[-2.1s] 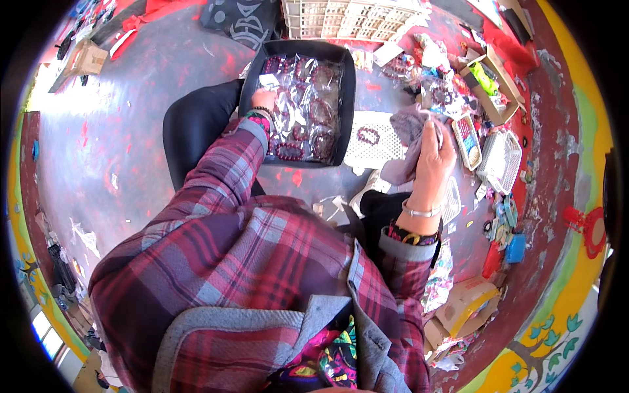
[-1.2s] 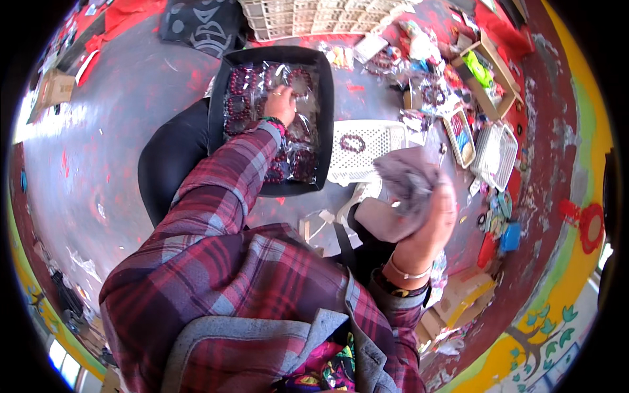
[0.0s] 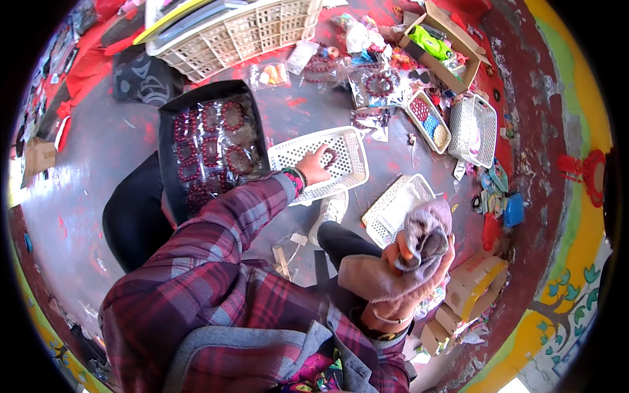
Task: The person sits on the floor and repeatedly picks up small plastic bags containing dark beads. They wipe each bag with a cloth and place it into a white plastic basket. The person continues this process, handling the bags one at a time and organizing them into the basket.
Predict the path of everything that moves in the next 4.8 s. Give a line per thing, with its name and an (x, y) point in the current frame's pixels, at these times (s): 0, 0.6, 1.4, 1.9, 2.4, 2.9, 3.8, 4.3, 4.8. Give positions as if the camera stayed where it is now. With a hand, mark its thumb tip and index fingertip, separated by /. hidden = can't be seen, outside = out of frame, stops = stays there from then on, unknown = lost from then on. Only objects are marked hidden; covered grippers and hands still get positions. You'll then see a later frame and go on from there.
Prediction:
mauve wiping cloth: (413, 251) (216, 202) (335, 170) (314, 201) (217, 192) (321, 151) (296, 168) (312, 183) (462, 217)
bagged dark bead bracelet: (325, 157) (297, 165) (200, 197) (228, 218) (231, 239) (202, 203) (193, 148) stops
left hand: (322, 171)/(324, 143) (215, 153)/(268, 160) (182, 176)/(208, 169) (225, 199)/(252, 193) (212, 179)/(243, 175) (178, 161)/(221, 174) (200, 165)/(197, 159) (222, 173)/(221, 158) (228, 143)/(231, 136)
right hand: (454, 236)/(429, 223) (235, 240)/(206, 221) (373, 152)/(353, 136) (334, 221)/(345, 174) (217, 211)/(217, 178) (317, 162)/(326, 149) (289, 175)/(298, 158) (318, 181)/(314, 173) (483, 225)/(487, 197)

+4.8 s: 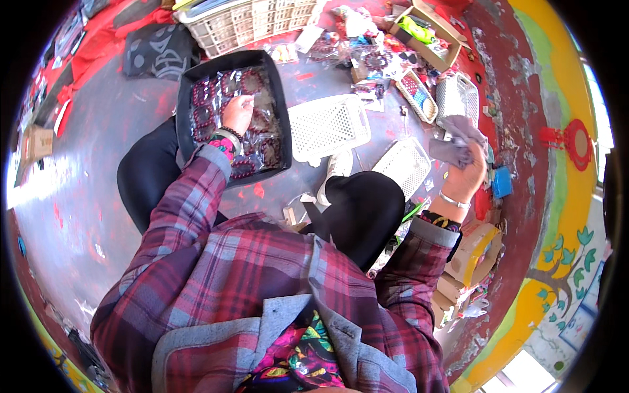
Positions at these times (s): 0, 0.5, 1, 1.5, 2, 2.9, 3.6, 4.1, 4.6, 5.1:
mauve wiping cloth: (457, 140) (397, 128) (373, 134) (376, 130) (380, 126) (361, 118) (224, 80) (353, 49) (287, 118) (301, 114)
bagged dark red bead bracelet: (368, 92) (368, 92) (368, 92) (371, 94) (370, 84) (245, 116) (205, 124) (266, 125) (244, 85) (253, 80)
left hand: (248, 105)/(251, 99) (293, 111)/(298, 110) (281, 94)/(286, 93) (279, 95)/(285, 93) (277, 99)/(282, 97) (237, 67)/(297, 73) (207, 85)/(235, 66) (254, 93)/(290, 79) (276, 86)/(260, 58) (220, 61)/(263, 49)
right hand: (474, 142)/(473, 124) (394, 110)/(393, 116) (373, 117)/(380, 117) (379, 119)/(383, 120) (378, 109)/(378, 111) (346, 84)/(339, 82) (235, 93)/(231, 61) (348, 57)/(355, 49) (282, 70)/(275, 92) (304, 72)/(288, 73)

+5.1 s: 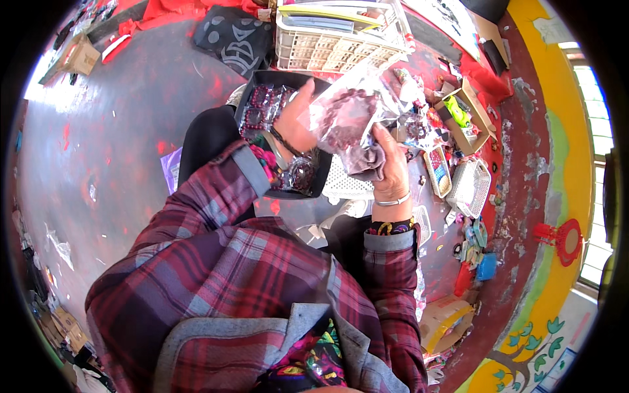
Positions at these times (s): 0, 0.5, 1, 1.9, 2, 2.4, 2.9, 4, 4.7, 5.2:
mauve wiping cloth: (364, 157) (393, 123) (336, 119) (319, 100) (317, 99) (341, 96) (427, 128) (309, 183) (310, 183) (397, 156)
bagged dark red bead bracelet: (349, 116) (327, 111) (324, 157) (331, 108) (336, 104) (315, 133) (328, 120) (278, 105) stops
left hand: (316, 83)/(353, 90) (305, 79)/(341, 81) (337, 116)/(357, 122) (301, 94)/(326, 95) (303, 91)/(333, 94) (311, 87)/(352, 103) (320, 91)/(348, 83) (267, 104)/(272, 101) (269, 117)/(266, 114) (337, 53)/(345, 55)
right hand: (380, 126)/(366, 120) (405, 130)/(408, 111) (342, 117)/(346, 98) (311, 135)/(307, 116) (310, 142)/(304, 122) (333, 126)/(333, 107) (446, 126)/(449, 113) (321, 201)/(311, 192) (325, 194)/(315, 185) (396, 139)/(391, 131)

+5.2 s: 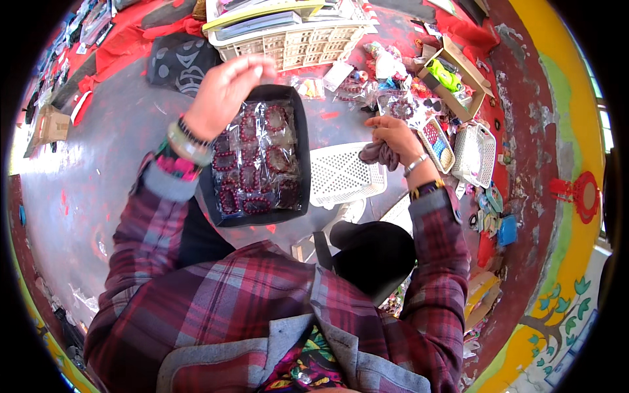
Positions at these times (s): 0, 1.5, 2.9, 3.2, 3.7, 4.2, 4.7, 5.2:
mauve wiping cloth: (378, 153) (366, 118) hidden hidden hidden hidden hidden (364, 161)
bagged pair of bead bracelets: (353, 91) (358, 97) (335, 168) stops
bunch of dark bead bracelets: hidden (348, 73) (348, 73) (340, 79) (350, 110) (350, 93) (351, 77) (354, 140)
left hand: (257, 69)/(272, 66) (271, 126)/(283, 107) (272, 109)/(285, 92) (268, 110)/(282, 92) (281, 125)/(296, 105) (277, 111)/(290, 95) (282, 131)/(295, 111) (292, 170)/(305, 152)
right hand: (373, 134)/(366, 125) (367, 93)/(365, 97) (338, 80)/(341, 78) (339, 90)/(342, 88) (352, 106)/(353, 102) (361, 94)/(365, 95) (359, 81)/(362, 79) (364, 151)/(362, 146)

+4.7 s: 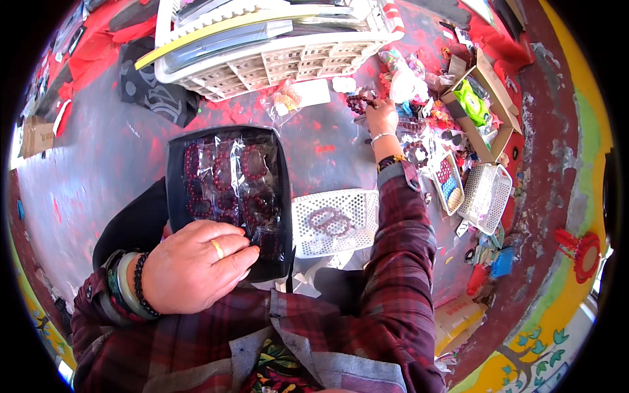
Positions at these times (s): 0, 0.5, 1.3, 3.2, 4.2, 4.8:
mauve wiping cloth: hidden (359, 222) (388, 192) hidden (409, 226) (422, 203)
bunch of dark bead bracelets: (359, 102) (349, 205) (338, 226) (338, 226) (338, 226) hidden
small bag of dark beads: hidden (402, 186) (390, 177) (330, 226) (330, 226) hidden
clear bag with dark bead bracelet: (417, 150) (417, 150) (417, 150) (426, 149) (402, 219) (329, 239)
clear bag with red bead bracelet: hidden hidden hidden hidden (386, 139) (373, 129)
left hand: (238, 274)/(252, 252) (255, 305)/(269, 292) (257, 283)/(273, 267) (265, 280)/(278, 265) (266, 287)/(279, 275) (254, 282)/(268, 266)
right hand: (369, 106)/(372, 102) (360, 210)/(359, 203) (394, 179)/(403, 171) (386, 127)/(401, 121) (415, 209)/(414, 201) (385, 126)/(390, 122)

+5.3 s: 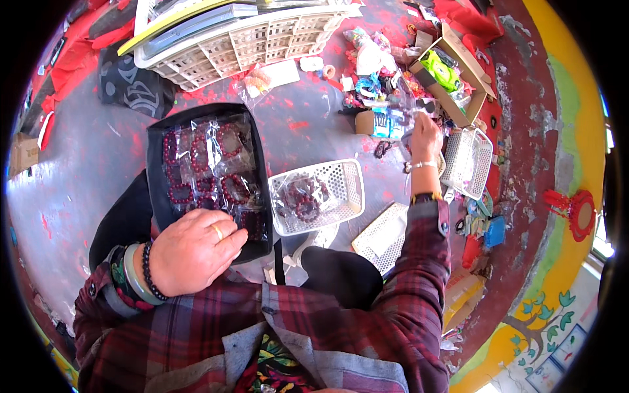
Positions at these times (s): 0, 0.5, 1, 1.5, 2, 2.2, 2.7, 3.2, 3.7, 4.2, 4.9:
mauve wiping cloth: (408, 145) (391, 178) (370, 215) (373, 298) (349, 243) (326, 225) (315, 199) (308, 278) (267, 309) (228, 366) (170, 318)
clear bag with red bead bracelet: (403, 110) (310, 199) (300, 203) (300, 203) (300, 203) (300, 203) (298, 194) (277, 272) (195, 316) (192, 323) (194, 316)
left hand: (232, 254)/(242, 236) (238, 253)/(249, 236) (230, 244)/(234, 233) (230, 253)/(223, 246) (236, 290)/(231, 284) (232, 286)/(228, 281) (234, 282)/(234, 275) (241, 265)/(246, 257) (172, 306)/(217, 298) (158, 297)/(193, 305) (159, 291)/(178, 294)
right hand: (418, 117)/(417, 116) (344, 211)/(343, 199) (352, 192)/(357, 195) (360, 276)/(361, 269) (343, 226)/(347, 212) (322, 211)/(340, 195) (321, 183)/(331, 176) (304, 259)/(304, 251) (293, 308)/(286, 284) (237, 368)/(223, 365) (196, 320)/(165, 315)

